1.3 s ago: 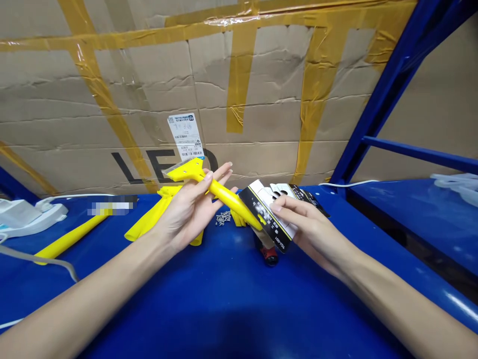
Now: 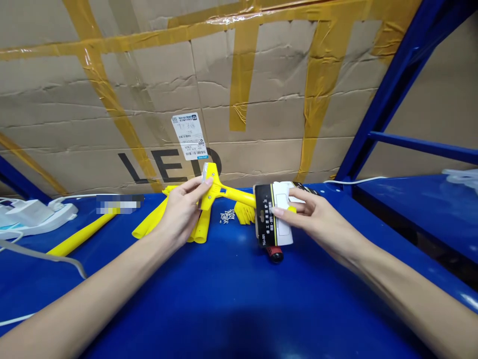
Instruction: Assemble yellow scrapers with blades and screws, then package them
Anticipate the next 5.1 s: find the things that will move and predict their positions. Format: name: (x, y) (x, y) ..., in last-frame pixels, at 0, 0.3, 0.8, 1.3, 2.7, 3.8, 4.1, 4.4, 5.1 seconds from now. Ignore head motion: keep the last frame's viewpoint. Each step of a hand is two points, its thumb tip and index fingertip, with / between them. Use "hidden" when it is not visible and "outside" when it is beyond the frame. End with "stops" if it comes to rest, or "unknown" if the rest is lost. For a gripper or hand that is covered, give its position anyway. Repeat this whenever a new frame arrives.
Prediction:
yellow scraper with blade: (238, 195) (243, 200) (235, 194) (243, 225) (136, 193) (89, 226) (91, 222) (84, 226) (70, 232)
black and white packaging card: (273, 214) (280, 229) (271, 221) (232, 220) (187, 176) (123, 205) (121, 203) (104, 204) (104, 204)
left hand: (217, 180)/(217, 179) (226, 182)/(216, 180) (211, 173)/(203, 172) (229, 191)/(223, 189) (153, 205)/(156, 198) (109, 223)/(100, 216) (107, 224)/(105, 212) (107, 222)/(103, 210) (152, 216)/(161, 207)
right hand: (273, 210)/(269, 194) (276, 222)/(266, 206) (264, 210)/(262, 203) (229, 205)/(229, 195) (200, 174)/(201, 168) (123, 207)/(125, 200) (121, 204)/(122, 198) (126, 187)/(130, 188) (186, 200)/(187, 196)

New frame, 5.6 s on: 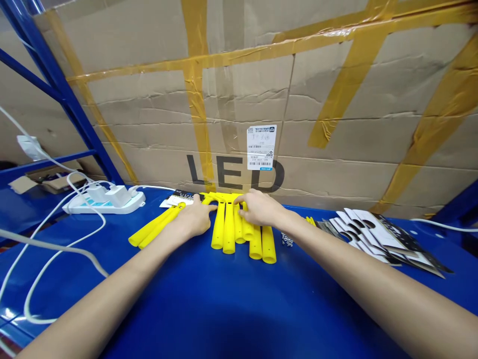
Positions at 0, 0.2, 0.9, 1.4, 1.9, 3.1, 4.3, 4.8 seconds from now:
yellow scraper handle: (208, 202) (208, 198) (206, 203) (212, 204) (210, 204) (223, 232) (297, 229) (305, 236)
left hand: (207, 216)/(217, 207) (210, 210)/(216, 206) (197, 212)/(205, 210) (213, 208)/(219, 201) (216, 204)/(219, 194) (179, 223)/(183, 213) (313, 237)/(306, 227) (317, 248)/(314, 237)
right hand: (242, 211)/(234, 202) (240, 211)/(233, 200) (225, 215)/(223, 215) (240, 196)/(241, 206) (246, 202)/(246, 214) (251, 209)/(244, 205) (357, 235)/(349, 228) (356, 242)/(343, 232)

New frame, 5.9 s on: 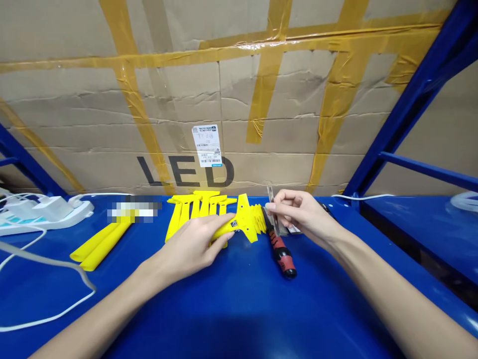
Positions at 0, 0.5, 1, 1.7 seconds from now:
metal scraper blade: (273, 210) (261, 206) (251, 219) (249, 220)
right hand: (266, 207)/(277, 211) (255, 201)/(261, 191) (244, 217)/(254, 215) (240, 218)/(247, 202)

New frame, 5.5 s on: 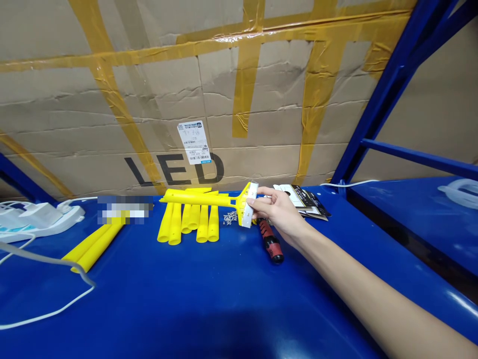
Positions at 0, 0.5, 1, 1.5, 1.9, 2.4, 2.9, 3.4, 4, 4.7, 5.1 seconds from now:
yellow scraper handle: (214, 199) (213, 199) (214, 206) (227, 214) (224, 217) (223, 215) (211, 210) (210, 210) (214, 214) (219, 218) (220, 218)
metal scraper blade: (249, 204) (249, 204) (246, 204) (253, 212) (251, 217) (248, 214) (234, 208) (234, 208) (238, 213) (242, 216) (244, 223)
yellow plastic clamp plate: hidden hidden hidden hidden hidden hidden hidden hidden (259, 193) (254, 202) (247, 216)
right hand: (244, 202)/(244, 196) (242, 203)/(244, 195) (239, 204)/(239, 196) (244, 213)/(243, 201) (242, 212)/(239, 203) (253, 193)/(249, 193) (253, 211)/(250, 203) (255, 203)/(250, 196) (258, 198)/(262, 187) (251, 209)/(255, 191) (243, 219)/(252, 216)

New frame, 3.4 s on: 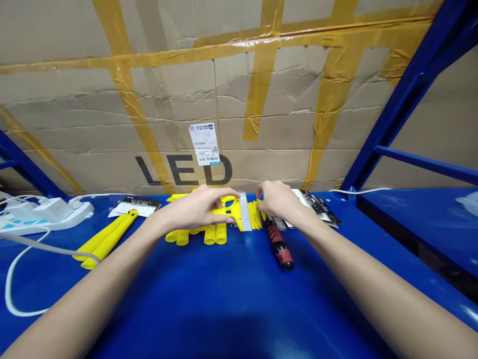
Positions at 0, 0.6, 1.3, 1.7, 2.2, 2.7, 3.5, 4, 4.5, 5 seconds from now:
yellow scraper handle: (220, 212) (225, 216) (229, 220) (229, 221) (233, 220) (232, 222) (232, 222) (232, 221) (229, 218) (230, 217)
metal scraper blade: (245, 211) (248, 216) (252, 220) (254, 226) (262, 221) (261, 221) (262, 222) (260, 224) (257, 219) (258, 218)
yellow plastic clamp plate: hidden (269, 197) (265, 206) (258, 220) (257, 220) (254, 222) (256, 222) (253, 223) (250, 219) (251, 218)
left hand: (236, 219)/(240, 199) (238, 224)/(243, 202) (240, 229)/(247, 202) (241, 229)/(250, 200) (248, 230)/(251, 207) (253, 242)/(255, 197) (250, 225)/(255, 198) (250, 222)/(238, 234) (246, 221)/(242, 224) (247, 220)/(242, 224)
right hand: (264, 207)/(259, 200) (269, 202)/(273, 191) (263, 213)/(265, 194) (254, 223)/(262, 220) (250, 226)/(254, 214) (248, 222)/(259, 221) (249, 221)/(253, 221) (249, 223)/(257, 226) (252, 220)/(256, 215) (254, 222)/(256, 216)

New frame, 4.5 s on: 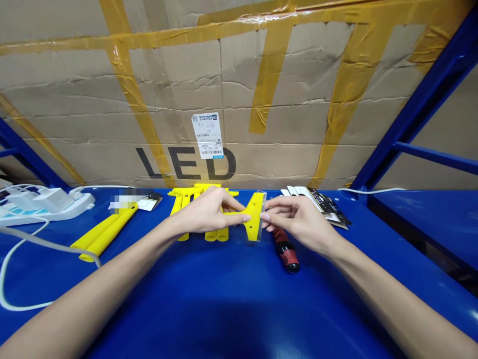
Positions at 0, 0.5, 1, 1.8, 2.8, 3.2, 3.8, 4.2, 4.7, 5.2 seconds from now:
yellow scraper handle: (232, 214) (233, 213) (233, 215) (193, 207) (201, 212) (203, 213) (203, 215) (204, 218) (205, 223) (195, 214)
metal scraper blade: (262, 216) (263, 215) (265, 217) (221, 212) (228, 218) (231, 219) (232, 221) (233, 223) (239, 229) (230, 215)
yellow plastic clamp plate: (254, 216) (255, 215) (257, 217) (214, 209) (221, 216) (224, 217) (225, 219) (226, 222) (232, 227) (223, 214)
left hand: (250, 219)/(245, 221) (251, 218)/(245, 221) (254, 218)/(244, 225) (212, 210)/(205, 214) (221, 216)/(207, 221) (223, 218)/(208, 223) (224, 218)/(211, 223) (225, 220)/(211, 226) (229, 223)/(211, 229) (221, 212)/(209, 222)
right hand: (257, 218)/(260, 213) (259, 220)/(261, 213) (255, 221)/(263, 221) (242, 220)/(239, 222) (246, 225)/(242, 230) (251, 226)/(248, 231) (254, 225)/(251, 228) (254, 224)/(249, 224) (239, 209)/(241, 216) (250, 201)/(245, 200)

